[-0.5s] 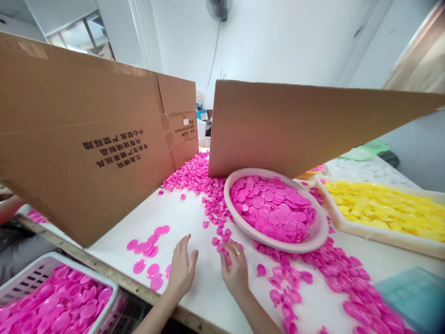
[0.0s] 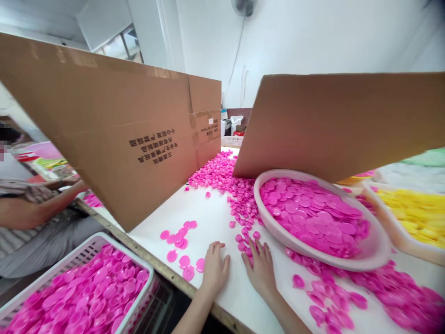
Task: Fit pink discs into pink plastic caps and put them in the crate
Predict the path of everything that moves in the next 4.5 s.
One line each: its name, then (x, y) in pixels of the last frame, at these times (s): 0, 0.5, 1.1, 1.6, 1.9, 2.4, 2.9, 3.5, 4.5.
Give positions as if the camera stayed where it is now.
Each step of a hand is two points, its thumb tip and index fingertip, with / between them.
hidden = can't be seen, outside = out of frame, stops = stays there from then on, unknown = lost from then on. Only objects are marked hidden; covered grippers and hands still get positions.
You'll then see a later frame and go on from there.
bunch of pink plastic caps: (246, 241) (226, 235) (227, 234) (225, 231) (221, 234) stops
handful of pink discs: hidden hidden hidden hidden hidden hidden (287, 220) (291, 219) (186, 229)
left hand: (226, 256)/(225, 245) (222, 254)/(218, 239) (224, 254)/(220, 238) (224, 255)/(219, 238) (224, 256)/(218, 236) (222, 252)/(215, 236) (223, 254)/(217, 237) (221, 257)/(216, 238) (225, 257)/(227, 249)
right hand: (245, 253)/(249, 238) (233, 233)/(237, 219) (228, 225)/(231, 214) (220, 217)/(224, 208) (215, 221)/(216, 213) (254, 201)/(253, 194) (281, 217)/(282, 215) (285, 219)/(287, 215) (184, 226)/(184, 224)

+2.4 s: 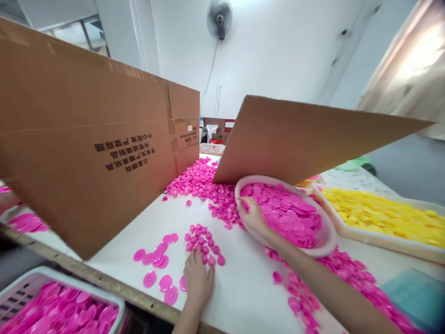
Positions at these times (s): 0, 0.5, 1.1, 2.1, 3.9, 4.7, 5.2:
handful of pink discs: hidden (265, 223) (269, 221) (168, 245) (168, 257) stops
left hand: (208, 264)/(201, 247) (210, 267)/(203, 248) (209, 270)/(202, 250) (212, 269)/(214, 261) outside (176, 282)/(173, 285) (173, 266)/(171, 264)
right hand: (238, 207)/(237, 200) (261, 221)/(261, 218) (264, 221)/(266, 217) (166, 242)/(165, 240) unknown

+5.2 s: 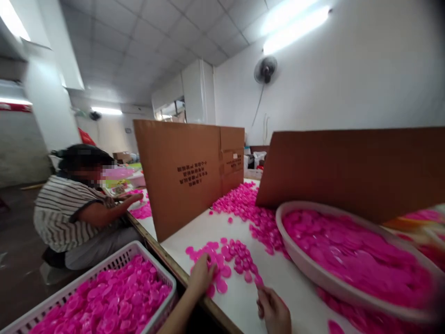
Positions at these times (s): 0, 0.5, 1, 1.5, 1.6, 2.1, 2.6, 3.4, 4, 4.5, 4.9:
pink plastic disc: (335, 328) (335, 328) (335, 328) (335, 328) (278, 295) (281, 297) (284, 291) (259, 294) (257, 296) (259, 303) (261, 307)
pink plastic cap: hidden hidden hidden hidden hidden hidden hidden (255, 301) (255, 304) (258, 311) (261, 318)
left hand: (213, 261)/(211, 260) (265, 300)/(264, 292) (255, 323)/(254, 317) (217, 294)/(215, 299) (186, 289)/(183, 289) (228, 302)/(233, 296) (242, 279)/(239, 263) (259, 305)/(254, 279) (254, 306)/(255, 282) (257, 277)/(257, 278) (260, 285)/(259, 280)
right hand: (261, 287)/(259, 288) (292, 271)/(280, 269) (289, 272)/(285, 272) (281, 285)/(278, 283) (278, 296)/(274, 288) (282, 294)/(277, 289) (284, 288)/(279, 285) (260, 291)/(260, 292) (256, 293)/(259, 296) (256, 295)/(260, 298) (261, 314)/(260, 301)

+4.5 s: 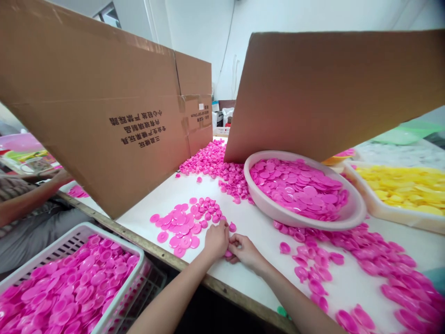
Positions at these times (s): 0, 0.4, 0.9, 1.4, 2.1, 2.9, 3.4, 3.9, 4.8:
pink plastic disc: (228, 253) (231, 256) (196, 268) hidden hidden hidden hidden hidden hidden
pink plastic cap: (227, 255) (230, 258) (196, 269) hidden hidden hidden hidden hidden hidden
pink plastic disc: hidden hidden hidden (210, 249) (219, 249) (221, 256) (213, 259) hidden hidden
pink plastic cap: hidden hidden hidden hidden (216, 251) (220, 258) (212, 261) hidden hidden
pink plastic disc: hidden hidden hidden hidden hidden hidden hidden (203, 234) (222, 248)
left hand: (227, 227)/(227, 227) (229, 233)/(228, 228) (196, 240)/(195, 240) (174, 253)/(171, 243) (223, 252)/(217, 248) (217, 228)/(217, 225) (212, 229)/(209, 235) (164, 240)/(163, 235) (220, 255)/(215, 233)
right hand: (225, 244)/(230, 245) (230, 256)/(229, 246) (218, 258)/(215, 259) (213, 253)/(211, 255) (220, 246)/(222, 243) (221, 254)/(219, 247) (212, 247)/(214, 250) (206, 238)/(203, 239) (222, 241)/(220, 239)

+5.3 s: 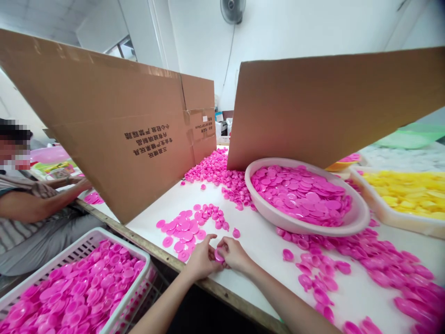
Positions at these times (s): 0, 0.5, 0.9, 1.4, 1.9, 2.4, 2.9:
pink plastic disc: (219, 255) (218, 251) (218, 253) (220, 259) (217, 238) (217, 239) (213, 240)
pink plastic cap: (217, 257) (216, 254) (216, 255) (219, 260) (216, 239) (214, 241) (212, 242)
left hand: (222, 264)/(218, 237) (220, 254)/(216, 233) (220, 257)/(216, 235) (218, 231)/(219, 238) (212, 226)/(217, 241) stops
right hand: (220, 248)/(219, 246) (218, 246)/(220, 244) (218, 246)/(219, 245) (218, 246)/(221, 248) (216, 238)/(215, 235) (214, 240)/(215, 239) (211, 245)/(212, 239)

